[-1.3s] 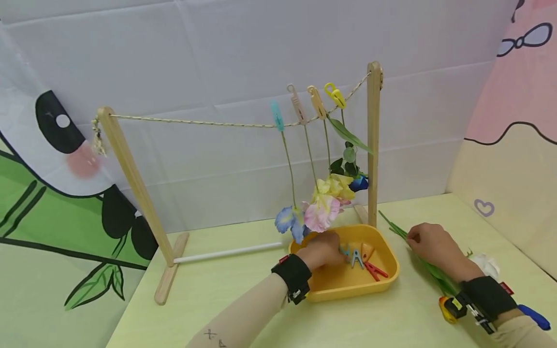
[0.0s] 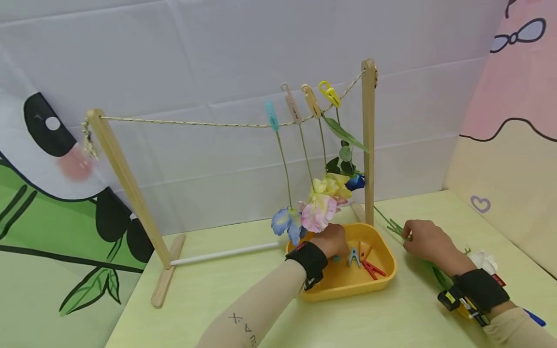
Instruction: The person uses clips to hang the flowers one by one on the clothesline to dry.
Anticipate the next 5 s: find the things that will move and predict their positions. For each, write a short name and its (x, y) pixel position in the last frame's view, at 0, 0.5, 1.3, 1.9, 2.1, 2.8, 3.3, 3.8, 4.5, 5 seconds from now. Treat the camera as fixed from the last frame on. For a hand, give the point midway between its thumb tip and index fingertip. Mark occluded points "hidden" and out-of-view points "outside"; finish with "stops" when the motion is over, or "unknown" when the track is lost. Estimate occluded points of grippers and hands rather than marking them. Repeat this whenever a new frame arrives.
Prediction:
turquoise clothespin: (337, 258) hidden hidden (348, 249) (353, 260) (268, 209) (241, 165) (235, 134) (248, 122) (251, 122)
red and yellow tulip: (426, 259) (427, 266) (424, 256) (420, 245) (414, 240) (329, 245) (278, 222) (272, 202) (271, 199) (273, 198)
left hand: (333, 249) (330, 247) (327, 251) (342, 258) (348, 265) (263, 209) (231, 157) (223, 125) (236, 108) (238, 108)
right hand: (397, 241) (392, 241) (391, 238) (385, 211) (380, 208) (302, 213) (259, 189) (252, 176) (250, 171) (252, 168)

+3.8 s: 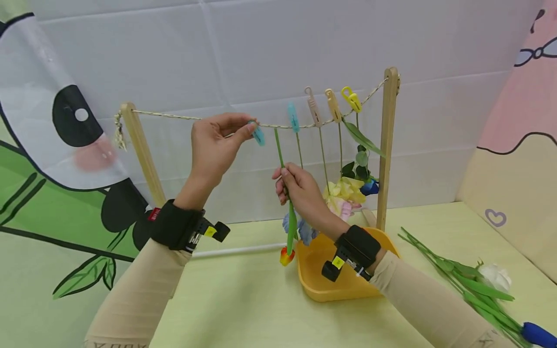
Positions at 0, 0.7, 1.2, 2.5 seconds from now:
turquoise clothespin: (258, 133) (271, 123) stops
red and yellow tulip: (290, 201) (289, 198) (290, 197) (292, 187)
left hand: (248, 124) (261, 109) (262, 109) (317, 197)
right hand: (270, 175) (268, 170) (270, 168) (316, 167)

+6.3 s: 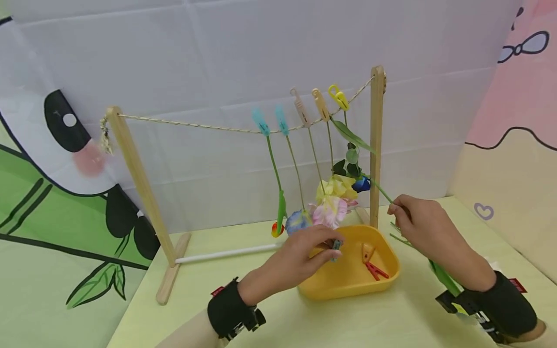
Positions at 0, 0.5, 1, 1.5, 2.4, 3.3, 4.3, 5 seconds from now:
gray-blue clothespin: (335, 246) (282, 210) (239, 166) (229, 128) (242, 126) stops
pale blue tulip: (431, 256) (364, 245) (296, 228) (267, 201) (267, 198) (263, 192) stops
left hand: (336, 251) (275, 211) (226, 158) (212, 116) (229, 113) (227, 116) (315, 250) (339, 248)
right hand: (381, 212) (327, 212) (267, 194) (242, 173) (243, 164) (260, 174) (364, 212) (406, 235)

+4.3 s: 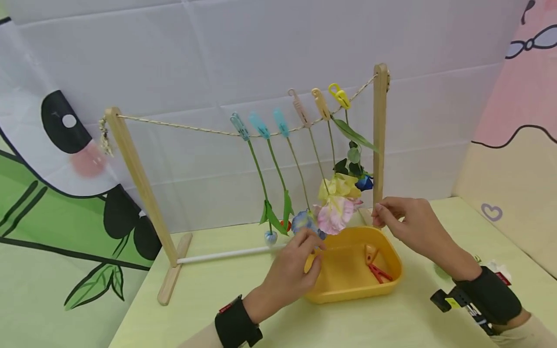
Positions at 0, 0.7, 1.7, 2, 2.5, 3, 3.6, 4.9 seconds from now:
orange clothespin: (371, 254) (371, 254) (371, 254) (370, 254) hidden hidden hidden (377, 237)
dark blue tulip: (465, 283) (465, 283) (465, 283) (457, 271) (463, 271) (460, 269) (466, 268) (452, 262)
left hand: (316, 252) (341, 250) (357, 247) (363, 244) (365, 253) (363, 256) (364, 252) (376, 243)
right hand: (366, 214) (410, 237) (416, 249) (415, 244) (413, 239) (407, 240) (410, 234) (406, 216)

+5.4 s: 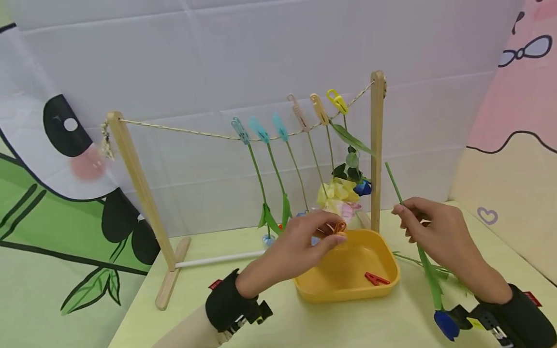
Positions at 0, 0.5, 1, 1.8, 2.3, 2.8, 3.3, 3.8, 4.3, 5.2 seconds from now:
orange clothespin: (338, 230) (296, 215) (240, 180) (215, 128) (217, 126) (222, 130) stops
dark blue tulip: (426, 259) (364, 251) (293, 236) (251, 214) (248, 207) (248, 206) (249, 205) (239, 192) (242, 198) (242, 198)
left hand: (337, 235) (291, 214) (233, 177) (204, 124) (207, 118) (211, 121) (217, 125) (217, 125) (218, 138) (328, 252)
right hand: (386, 214) (333, 212) (265, 206) (223, 187) (221, 181) (222, 179) (224, 181) (243, 195) (275, 209) (379, 213)

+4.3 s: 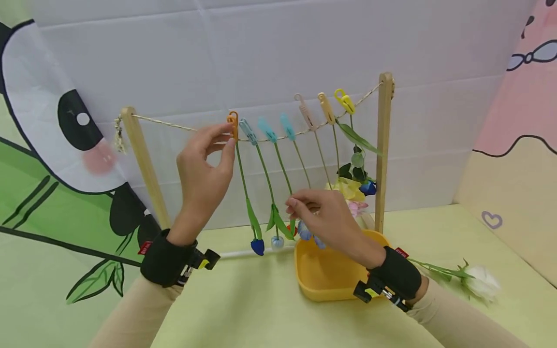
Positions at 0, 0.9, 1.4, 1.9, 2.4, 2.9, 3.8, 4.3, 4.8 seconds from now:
red clothespin: (378, 278) (378, 278) (378, 278) (378, 278) (380, 277) (374, 276) (365, 252) (356, 252) (314, 232)
white rose: (458, 274) (458, 274) (458, 274) (458, 274) (474, 265) (474, 266) (462, 264) (431, 268) hidden
left hand: (227, 134) (332, 249) (352, 253) (360, 266) (371, 283) (364, 283) (366, 258) (356, 257) (312, 229)
right hand: (281, 206) (384, 212) (395, 236) (398, 258) (402, 261) (401, 262) (401, 249) (394, 241) (361, 244)

